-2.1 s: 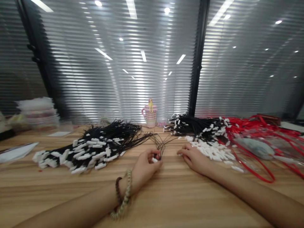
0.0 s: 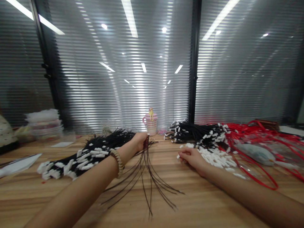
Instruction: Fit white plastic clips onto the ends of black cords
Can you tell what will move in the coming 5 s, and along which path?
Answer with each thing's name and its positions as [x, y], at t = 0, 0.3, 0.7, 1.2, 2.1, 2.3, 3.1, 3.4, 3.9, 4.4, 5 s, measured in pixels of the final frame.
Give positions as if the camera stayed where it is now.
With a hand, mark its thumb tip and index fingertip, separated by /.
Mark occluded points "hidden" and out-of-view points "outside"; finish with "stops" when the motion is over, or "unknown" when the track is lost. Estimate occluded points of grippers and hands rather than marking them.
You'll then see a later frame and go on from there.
bundle of black cords: [146, 161] [161, 171] [164, 177] [163, 179] [163, 180] stops
white plastic clip: [179, 156] [164, 149] [162, 149] [161, 151] [159, 154] [160, 153] [160, 153] stops
white plastic clip: [148, 135] [155, 148] [158, 153] [156, 153] hidden hidden hidden hidden hidden hidden hidden
left hand: [151, 131]/[151, 135] [158, 146]/[160, 150] [160, 151]/[160, 155] [157, 150]/[160, 154] [161, 151]/[164, 152] [160, 152]/[161, 155] [160, 153]/[162, 154] [160, 152]/[162, 153] [160, 151]/[162, 153] [160, 151]/[162, 153] [160, 151]/[160, 156]
right hand: [178, 154]/[179, 154] [165, 148]/[166, 148] [164, 148]/[165, 148] [162, 150]/[163, 151] [162, 152]/[161, 154] [162, 152]/[161, 153] [163, 152]/[162, 153] [166, 153]/[163, 152] [159, 155]/[159, 158] [160, 156]/[161, 160] [168, 155]/[164, 153]

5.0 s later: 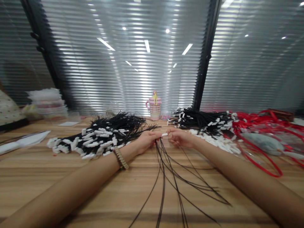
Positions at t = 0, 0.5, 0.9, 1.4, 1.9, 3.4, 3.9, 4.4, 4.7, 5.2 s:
left hand: [164, 134]/[163, 139] [164, 135]/[164, 138] [163, 133]/[163, 137] [161, 135]/[157, 136] [160, 134]/[158, 136] [165, 136]/[162, 139] [165, 138]/[161, 141] stops
right hand: [172, 139]/[168, 136] [181, 128]/[176, 129] [194, 106]/[192, 107] [169, 135]/[171, 139] [168, 141]/[169, 145] [168, 143]/[170, 146] [167, 143]/[168, 145] stops

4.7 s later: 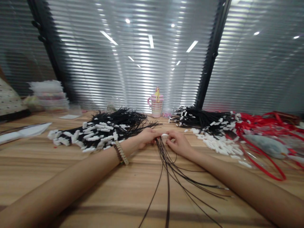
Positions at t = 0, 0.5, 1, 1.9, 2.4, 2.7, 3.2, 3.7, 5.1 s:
white plastic clip: [164, 135] [164, 135] [164, 136] [164, 136] [165, 135] [165, 135] [165, 132] [174, 135] [165, 136]
left hand: [166, 134]/[163, 138] [165, 133]/[162, 139] [165, 135]/[162, 139] [165, 134]/[162, 139] [166, 134]/[163, 140] [165, 134]/[164, 138] [164, 132]/[163, 136] [172, 133]/[171, 135] [166, 136]/[165, 141]
right hand: [169, 140]/[169, 143] [169, 140]/[168, 143] [169, 141]/[166, 143] [168, 140]/[167, 143] [168, 139]/[167, 142] [167, 140]/[166, 143] [175, 146]/[175, 150] [167, 128]/[164, 127] [165, 136]/[164, 135]

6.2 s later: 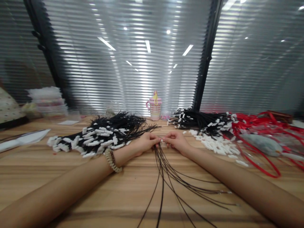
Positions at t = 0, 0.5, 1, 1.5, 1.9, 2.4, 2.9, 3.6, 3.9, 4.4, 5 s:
right hand: [162, 138]/[165, 139] [161, 142]/[162, 147] [162, 149]/[162, 148] [186, 142]/[183, 145] [204, 124]/[200, 127] [170, 142]/[171, 147] [168, 141]/[170, 145] [170, 142]/[170, 145] [170, 142]/[170, 145] [169, 142]/[170, 146] [169, 142]/[170, 148]

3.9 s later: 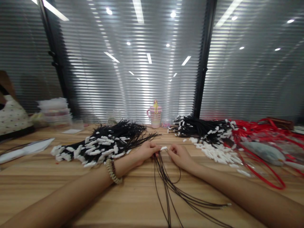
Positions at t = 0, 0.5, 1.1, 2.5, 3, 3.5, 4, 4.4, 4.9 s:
bundle of black cords: [164, 176] [164, 177] [164, 177] [163, 180] [163, 180] [163, 179] [167, 170] [166, 169] [162, 174]
white plastic clip: [164, 148] [164, 149] [164, 148] [165, 151] [165, 150] [164, 149] [160, 139] [165, 138] [162, 150]
left hand: [163, 147]/[160, 155] [163, 148]/[161, 154] [163, 148]/[161, 155] [165, 150]/[163, 158] [165, 149]/[162, 158] [164, 148]/[161, 156] [160, 140]/[158, 146] [162, 137]/[162, 143] [160, 149]/[158, 154]
right hand: [170, 151]/[170, 155] [170, 151]/[171, 156] [169, 152]/[170, 158] [169, 153]/[170, 155] [170, 153]/[170, 155] [168, 152]/[168, 153] [173, 154]/[173, 157] [166, 138]/[161, 143] [156, 137]/[158, 136]

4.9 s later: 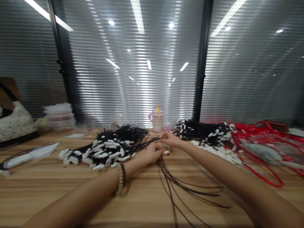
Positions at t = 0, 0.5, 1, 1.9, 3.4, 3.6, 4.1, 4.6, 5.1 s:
white plastic clip: [166, 152] [165, 150] [165, 150] [165, 148] stops
right hand: [160, 140]/[162, 138] [164, 157]/[166, 162] [163, 157]/[165, 162] [164, 157]/[164, 159] [192, 142]/[187, 141] [198, 127]/[193, 128] [170, 140]/[172, 144] [170, 150]/[171, 154] [171, 151]/[172, 154]

